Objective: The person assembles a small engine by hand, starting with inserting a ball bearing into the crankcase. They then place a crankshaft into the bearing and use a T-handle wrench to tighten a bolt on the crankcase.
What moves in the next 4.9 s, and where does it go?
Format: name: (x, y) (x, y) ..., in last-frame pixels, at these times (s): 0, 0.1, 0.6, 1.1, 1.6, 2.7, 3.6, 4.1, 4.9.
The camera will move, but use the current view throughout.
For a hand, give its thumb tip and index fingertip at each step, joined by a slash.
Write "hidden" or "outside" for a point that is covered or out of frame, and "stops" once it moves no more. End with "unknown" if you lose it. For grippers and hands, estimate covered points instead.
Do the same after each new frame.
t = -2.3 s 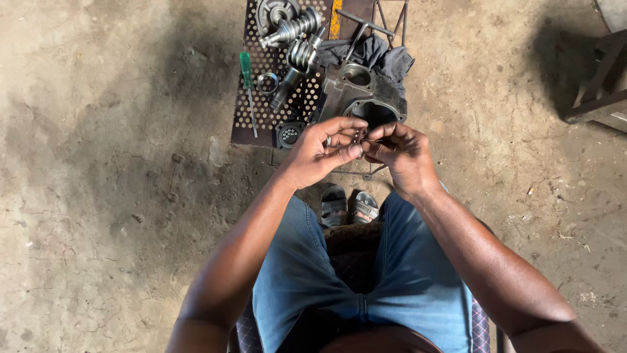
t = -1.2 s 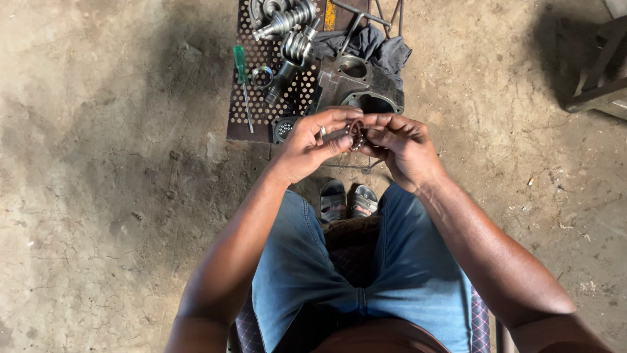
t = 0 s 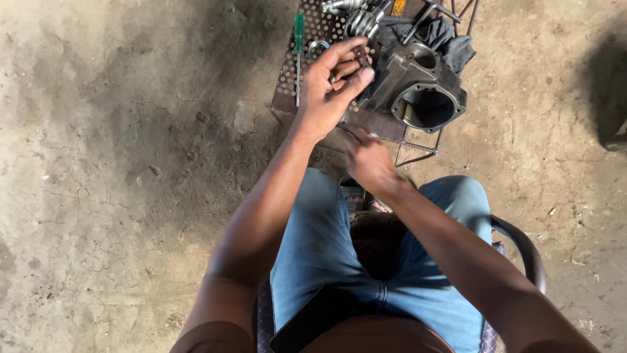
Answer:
ball bearing cage ring: (362, 58) (364, 58) (365, 58) (367, 65) (368, 66) (370, 68) (371, 71) (395, 107) (398, 118)
left hand: (369, 76)/(364, 41) (372, 77)/(365, 43) (374, 75)/(368, 39) (367, 72)/(367, 42) (368, 74)/(369, 42) (369, 75)/(369, 43) (368, 76)/(371, 46) (390, 113)/(403, 88) (394, 115)/(408, 100)
right hand: (350, 151)/(343, 132) (338, 145)/(332, 125) (333, 135)/(334, 127) (327, 124)/(326, 118) (325, 121)/(326, 113) (322, 120)/(323, 108) (342, 124)/(331, 129) (419, 137)/(411, 131) (417, 127)/(416, 123)

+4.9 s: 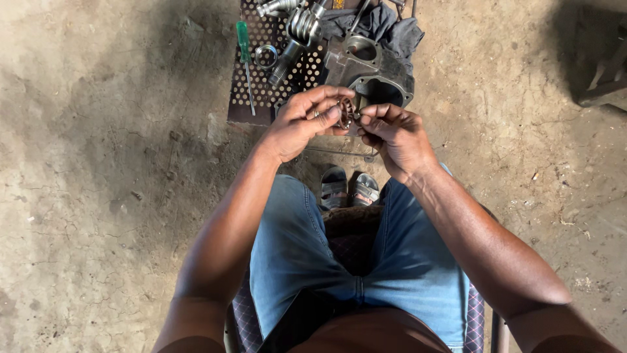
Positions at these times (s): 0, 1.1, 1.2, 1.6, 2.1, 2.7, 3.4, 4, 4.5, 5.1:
ball bearing cage ring: (345, 114) (352, 125) (352, 125) (350, 125) (352, 117) (346, 112) (350, 119) (353, 119) (355, 124) (353, 118)
left hand: (339, 111)/(352, 94) (351, 135)/(361, 105) (349, 138)/(358, 104) (344, 131)/(355, 107) (349, 143)/(357, 97) (347, 134)/(354, 93) (350, 142)/(356, 101) (351, 143)/(356, 101) (353, 145)/(361, 106) (350, 141)/(358, 100)
right hand: (367, 119)/(366, 115) (360, 123)/(362, 118) (361, 124)/(361, 119) (362, 127)/(361, 123) (369, 119)/(365, 122) (376, 109)/(375, 114) (362, 127)/(362, 119) (373, 116)/(369, 115) (366, 122)/(363, 125) (367, 122)/(359, 122)

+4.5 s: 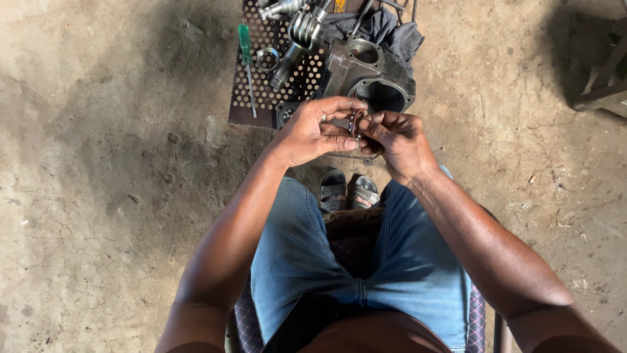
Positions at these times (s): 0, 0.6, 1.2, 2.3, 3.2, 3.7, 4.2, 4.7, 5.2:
ball bearing cage ring: (358, 125) (356, 118) (355, 119) (349, 111) (356, 119) stops
left hand: (356, 145)/(365, 106) (354, 141)/(361, 101) (355, 143)/(358, 103) (347, 126)/(352, 99) (355, 139)/(362, 102) (356, 142)/(365, 108) (355, 142)/(364, 106) (354, 140)/(361, 101) (354, 142)/(357, 103)
right hand: (368, 123)/(365, 126) (370, 122)/(362, 122) (369, 124)/(361, 125) (372, 121)/(370, 113) (373, 121)/(374, 113) (370, 123)/(370, 114) (375, 118)/(370, 112) (370, 128)/(361, 114) (370, 125)/(363, 115)

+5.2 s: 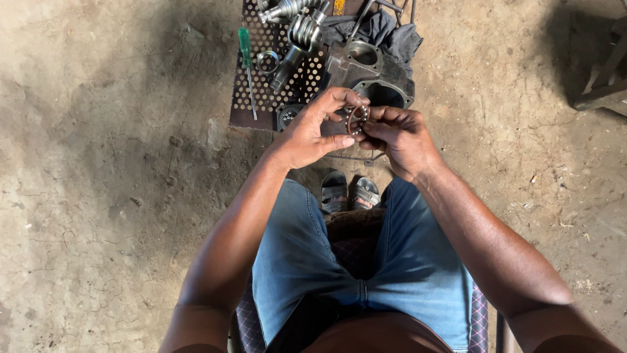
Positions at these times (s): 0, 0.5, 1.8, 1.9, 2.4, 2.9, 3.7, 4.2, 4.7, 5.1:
ball bearing cage ring: (359, 121) (302, 69) (310, 76) (313, 79) (357, 122) (361, 125) (364, 128) (357, 118) (362, 121) (364, 126)
left hand: (354, 143)/(356, 104) (309, 86)/(292, 49) (300, 80)/(303, 51) (304, 82)/(311, 55) (355, 113)/(363, 106) (361, 120)/(371, 107) (364, 126)/(374, 112) (351, 107)/(364, 101) (355, 111)/(367, 103) (363, 124)/(376, 108)
right hand: (369, 125)/(363, 116) (337, 152)/(334, 146) (308, 145)/(308, 139) (330, 149)/(331, 139) (373, 121)/(372, 119) (370, 128)/(375, 121) (374, 125)/(379, 122) (386, 113)/(384, 112) (375, 125)/(374, 119) (372, 128)/(376, 121)

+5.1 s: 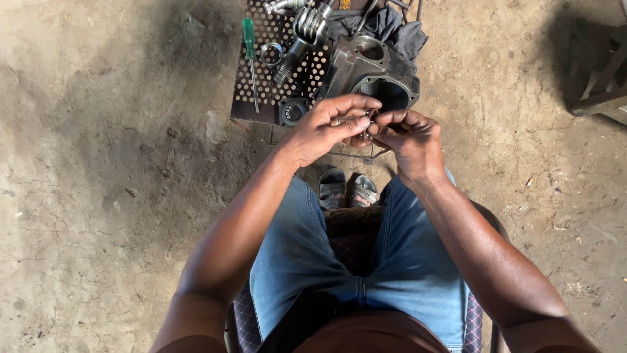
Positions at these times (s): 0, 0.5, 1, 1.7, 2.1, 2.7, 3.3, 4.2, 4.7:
ball bearing cage ring: (367, 125) (371, 128) (368, 122) (365, 108) (363, 105) (303, 59) (306, 63) (310, 66) (314, 67)
left hand: (367, 122)/(380, 106) (368, 127)/(383, 113) (359, 111)/(378, 101) (367, 134)/(369, 87) (366, 132)/(364, 87) (322, 80)/(292, 39) (323, 84)/(296, 42) (325, 90)/(306, 42) (327, 91)/(307, 49)
right hand: (375, 127)/(379, 120) (382, 125)/(388, 117) (387, 118)/(383, 112) (388, 119)/(380, 109) (378, 128)/(371, 123) (329, 149)/(328, 143) (286, 120)/(293, 110) (281, 113)/(285, 94) (298, 130)/(298, 123)

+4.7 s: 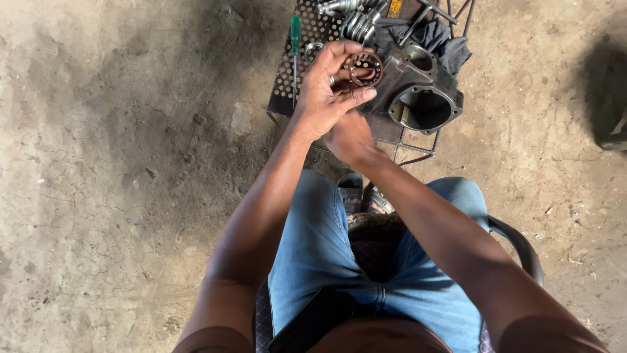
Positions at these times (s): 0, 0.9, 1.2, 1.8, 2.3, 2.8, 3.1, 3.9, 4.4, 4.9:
ball bearing cage ring: (364, 69) (398, 117) (396, 123) (400, 132) (397, 131) (385, 106) (387, 111) (396, 125) (400, 124) (396, 119)
left hand: (373, 94)/(360, 51) (396, 138)/(406, 99) (398, 145)/(410, 106) (398, 153)/(413, 114) (395, 153)/(413, 114) (381, 113)/(384, 83) (382, 109)/(393, 94) (398, 129)/(408, 109) (397, 128)/(411, 110) (390, 113)/(406, 102)
right hand: (329, 130)/(329, 123) (413, 126)/(414, 119) (407, 129)/(412, 124) (406, 131)/(414, 126) (407, 132)/(408, 129) (407, 132)/(403, 131) (414, 120)/(409, 120) (402, 130)/(406, 125) (407, 131)/(401, 125) (417, 123)/(408, 122)

